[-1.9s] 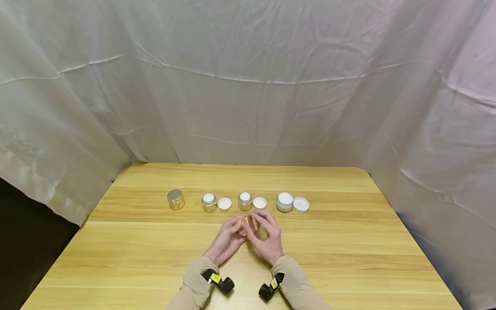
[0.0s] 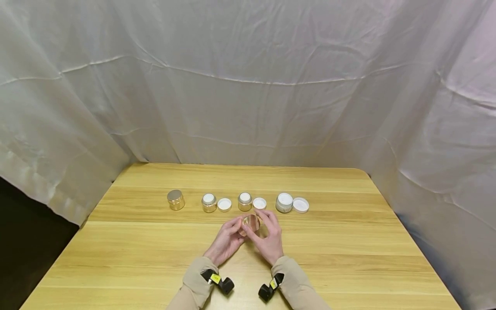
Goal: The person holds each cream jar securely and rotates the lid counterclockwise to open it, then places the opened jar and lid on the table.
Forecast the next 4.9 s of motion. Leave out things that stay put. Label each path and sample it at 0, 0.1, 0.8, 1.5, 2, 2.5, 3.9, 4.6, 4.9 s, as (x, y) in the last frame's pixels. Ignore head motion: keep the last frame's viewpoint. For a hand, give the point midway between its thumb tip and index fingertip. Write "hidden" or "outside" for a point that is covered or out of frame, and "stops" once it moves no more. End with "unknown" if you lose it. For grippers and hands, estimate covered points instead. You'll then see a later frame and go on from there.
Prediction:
small gold cream jar: (246, 226) (246, 226) (245, 225) (245, 226) (246, 224) (245, 223) (244, 219) (238, 216) (240, 216)
gold lid with white lining: (252, 223) (252, 223) (253, 221) (253, 220) (259, 217) (263, 217) (260, 221) stops
right hand: (250, 219) (250, 220) (249, 220) (251, 220) (258, 217) (262, 215) (259, 223) stops

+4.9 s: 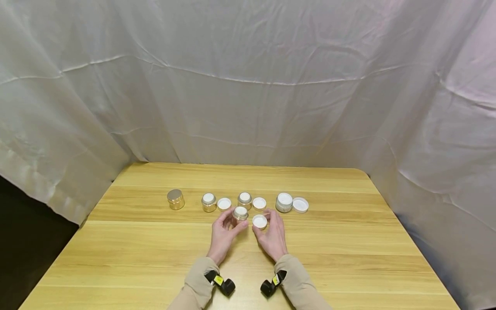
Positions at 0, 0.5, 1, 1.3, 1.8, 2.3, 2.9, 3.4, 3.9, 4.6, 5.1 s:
left hand: (243, 215) (244, 217) (245, 217) (245, 217) (244, 218) (243, 219) (226, 215) (205, 217) (185, 209) (176, 196) (174, 197)
right hand: (260, 219) (261, 217) (264, 218) (265, 218) (266, 218) (266, 218) (266, 218) (266, 218) (267, 219) (270, 221) (270, 221)

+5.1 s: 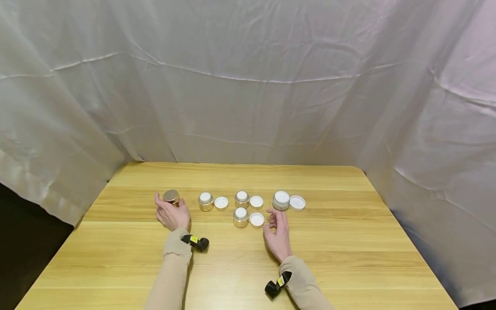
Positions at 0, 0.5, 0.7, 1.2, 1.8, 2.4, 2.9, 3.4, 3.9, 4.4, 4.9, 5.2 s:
gold cream jar with lid: (172, 199) (174, 202) (179, 203) (184, 209) (207, 209) (233, 216) (247, 224) (253, 229) stops
left hand: (170, 196) (177, 199) (184, 199) (191, 205) (214, 207) (237, 220) (249, 223) (256, 228) stops
right hand: (268, 219) (267, 219) (268, 219) (268, 219) (269, 219) (270, 220) (269, 221) (257, 228) (252, 227) (248, 229) (249, 229) (254, 225)

